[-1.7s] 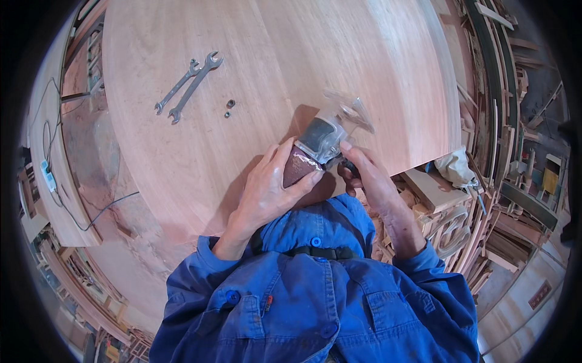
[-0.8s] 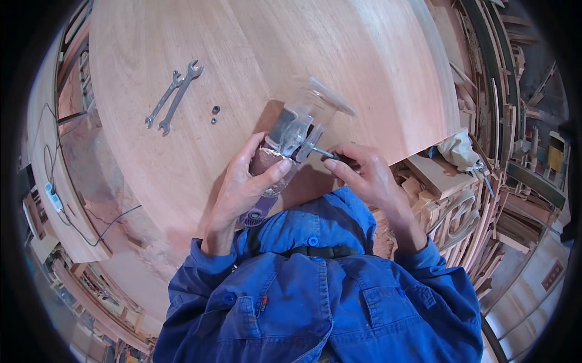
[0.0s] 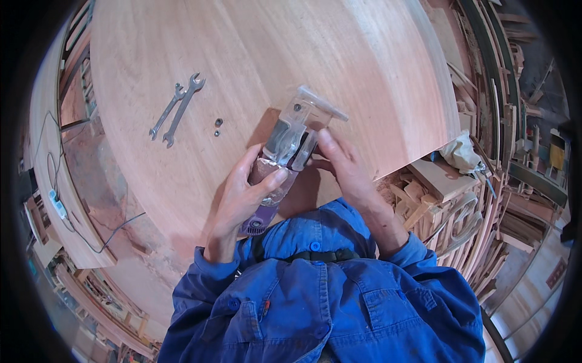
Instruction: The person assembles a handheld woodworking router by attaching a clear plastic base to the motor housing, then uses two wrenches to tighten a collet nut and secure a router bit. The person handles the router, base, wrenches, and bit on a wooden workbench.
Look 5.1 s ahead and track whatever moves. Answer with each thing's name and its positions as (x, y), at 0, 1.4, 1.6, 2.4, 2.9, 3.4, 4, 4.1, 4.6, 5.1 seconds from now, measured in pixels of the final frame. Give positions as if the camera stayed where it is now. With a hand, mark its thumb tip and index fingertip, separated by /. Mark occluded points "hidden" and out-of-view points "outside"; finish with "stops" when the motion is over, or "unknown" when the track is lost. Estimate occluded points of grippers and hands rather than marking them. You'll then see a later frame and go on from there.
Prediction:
purple router motor: (272, 181) (240, 175) (246, 173) (240, 169) (261, 172) (264, 168) (258, 170) (262, 170) (258, 167) (287, 168)
clear plastic router base: (302, 130) (286, 129) (290, 126) (327, 106) (311, 121) (314, 115) (319, 116) (315, 117) (308, 116) (335, 115)
left hand: (284, 172)/(281, 150) (266, 176)/(244, 132) (265, 179)/(248, 132) (261, 167)/(238, 121) (283, 174)/(267, 124) (286, 172)/(267, 122) (283, 179)/(263, 125) (288, 181)/(266, 125) (285, 173)/(275, 125) (311, 176)/(296, 131)
right hand: (325, 132)/(310, 129) (333, 97)/(298, 95) (326, 84)/(292, 96) (348, 85)/(335, 86) (323, 95)/(318, 108) (328, 92)/(323, 108) (330, 95)/(323, 109) (326, 93)/(320, 106) (314, 92)/(317, 104) (370, 80)/(357, 76)

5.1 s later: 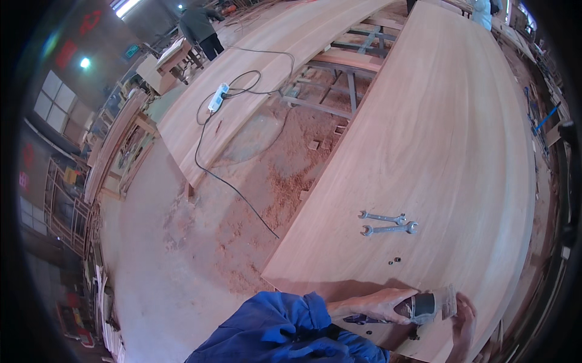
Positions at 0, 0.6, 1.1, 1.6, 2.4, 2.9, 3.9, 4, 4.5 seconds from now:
purple router motor: (397, 309) (396, 310) (394, 311) (393, 312) (389, 320) (390, 317) (384, 322) stops
clear plastic router base: (433, 305) (429, 305) (429, 306) (426, 303) (424, 292) (427, 292) (421, 300) (421, 299) (414, 305)
left hand: (406, 323)/(418, 298) (406, 323)/(414, 295) (399, 325)/(413, 293) (402, 327)/(416, 290) (406, 305)/(407, 300) (403, 318)/(407, 298) (401, 324)/(402, 298) (402, 322)/(403, 296) (396, 317)/(396, 301)
right hand: (464, 303)/(460, 296) (424, 313)/(426, 316) (432, 309)/(421, 318) (425, 308)/(420, 315) (425, 300)/(426, 304) (428, 299)/(427, 305) (417, 313)/(421, 312) (419, 312)/(423, 310) (431, 302)/(437, 285)

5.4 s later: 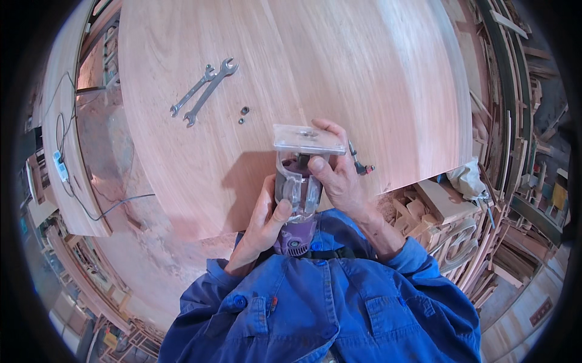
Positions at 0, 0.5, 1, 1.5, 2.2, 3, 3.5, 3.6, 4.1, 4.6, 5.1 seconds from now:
purple router motor: (296, 211) (296, 206) (297, 195) (293, 191) (289, 237) (307, 248) (294, 229) (295, 218) (289, 209) (292, 195) (294, 189)
clear plastic router base: (304, 165) (302, 165) (306, 151) (299, 150) (301, 201) (318, 229) (314, 183) (307, 169) (296, 164) (300, 148) (296, 134)
left hand: (288, 202)/(288, 172) (287, 194)/(290, 175) (289, 176)/(295, 167) (268, 161)/(301, 164) (260, 235)/(284, 191) (291, 265)/(308, 208) (275, 228)/(303, 178) (269, 213)/(300, 171) (266, 197)/(295, 165) (277, 161)/(299, 155) (265, 135)/(304, 140)
right hand: (308, 159)/(318, 122) (313, 148)/(317, 120) (339, 120)/(311, 116) (339, 126)/(319, 108) (290, 269)/(293, 189) (326, 250)/(316, 211) (360, 155)/(341, 139) (349, 167)/(332, 151) (301, 221)/(307, 161) (288, 181)/(300, 141) (276, 173)/(296, 132)

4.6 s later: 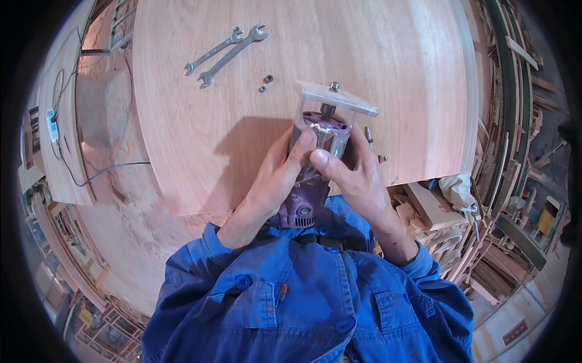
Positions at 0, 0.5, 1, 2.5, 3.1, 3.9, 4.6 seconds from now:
purple router motor: (312, 171) (313, 165) (320, 162) (314, 176) stops
clear plastic router base: (327, 123) (325, 108) (335, 96) (317, 123) stops
left hand: (304, 131)/(321, 131) (294, 103)/(328, 118) (320, 103)/(288, 132) (295, 97)/(302, 83) (318, 100)/(313, 87) (303, 98)/(310, 81) (295, 99)/(308, 83)
right hand: (316, 153)/(325, 117) (303, 144)/(322, 107) (328, 131)/(320, 114) (292, 162)/(319, 119) (290, 159)/(315, 121) (291, 161)/(315, 121) (296, 160)/(315, 123)

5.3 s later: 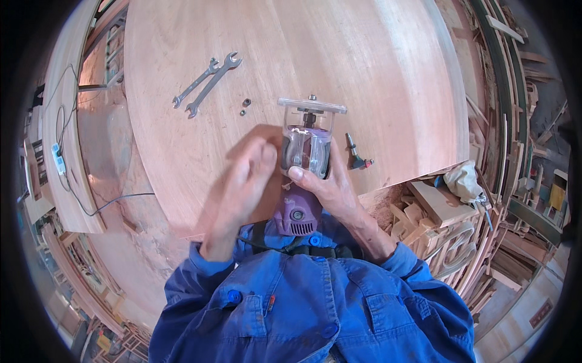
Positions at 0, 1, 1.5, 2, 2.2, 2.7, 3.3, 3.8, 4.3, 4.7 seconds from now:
purple router motor: (303, 183) (308, 185) (317, 182) (287, 154) (272, 150) (277, 145) (268, 136) (262, 148) stops
clear plastic router base: (308, 137) (313, 140) (337, 85) (397, 78) stops
large open-end wrench: (212, 84) (212, 84) (212, 84) (212, 84) (212, 84) (212, 84) (212, 84) (215, 80) (313, 83) (372, 110)
clamp bolt with black knob: (355, 155) (355, 155) (355, 155) (355, 155) (355, 155) (354, 153) (366, 126) (356, 119) (361, 120) (365, 121)
left hand: (282, 153)/(270, 129) (315, 181)/(303, 151) (324, 191)/(311, 164) (296, 163)/(283, 143) (288, 159)/(262, 132) (278, 161)/(263, 126) (275, 151)/(255, 108) (204, 102)/(196, 94) (286, 119)/(280, 101) (192, 92)/(188, 84)
right hand: (291, 171)/(304, 135) (315, 154)/(329, 122) (356, 95)/(349, 77) (384, 95)/(420, 73) (375, 131)/(394, 111) (354, 160)/(364, 153) (375, 137)/(383, 123) (350, 129)/(351, 114) (321, 76)/(309, 89) (391, 87)/(377, 92)

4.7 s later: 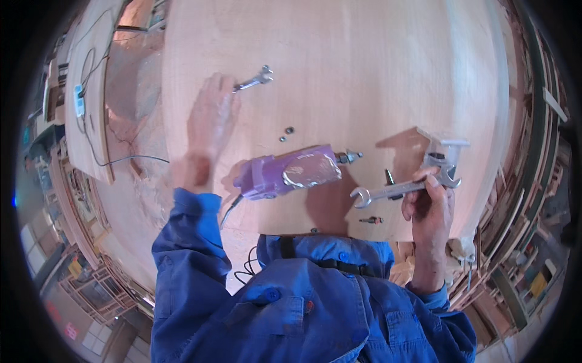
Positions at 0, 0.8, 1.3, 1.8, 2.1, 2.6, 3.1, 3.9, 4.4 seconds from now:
large open-end wrench: (404, 189) (410, 199) (420, 192) (421, 188) (423, 187) (425, 184) (420, 188) (425, 188) (427, 186)
small open-end wrench: (247, 83) (318, 167) (322, 164) (330, 161) (328, 150) (317, 167) (307, 175) (331, 159) (333, 144)
left hand: (234, 95)/(231, 85) (306, 171)/(317, 159) (315, 167)/(322, 164) (327, 155)/(324, 161) (327, 147)/(325, 149) (328, 161)/(336, 168) (307, 192)/(314, 169) (321, 156)/(321, 154) (328, 132)/(319, 126)
right hand: (431, 178)/(416, 177) (425, 193)/(410, 191) (435, 185)/(420, 183) (436, 180)/(420, 180) (436, 180)/(420, 180) (444, 178)/(426, 177) (438, 183)/(421, 179) stops

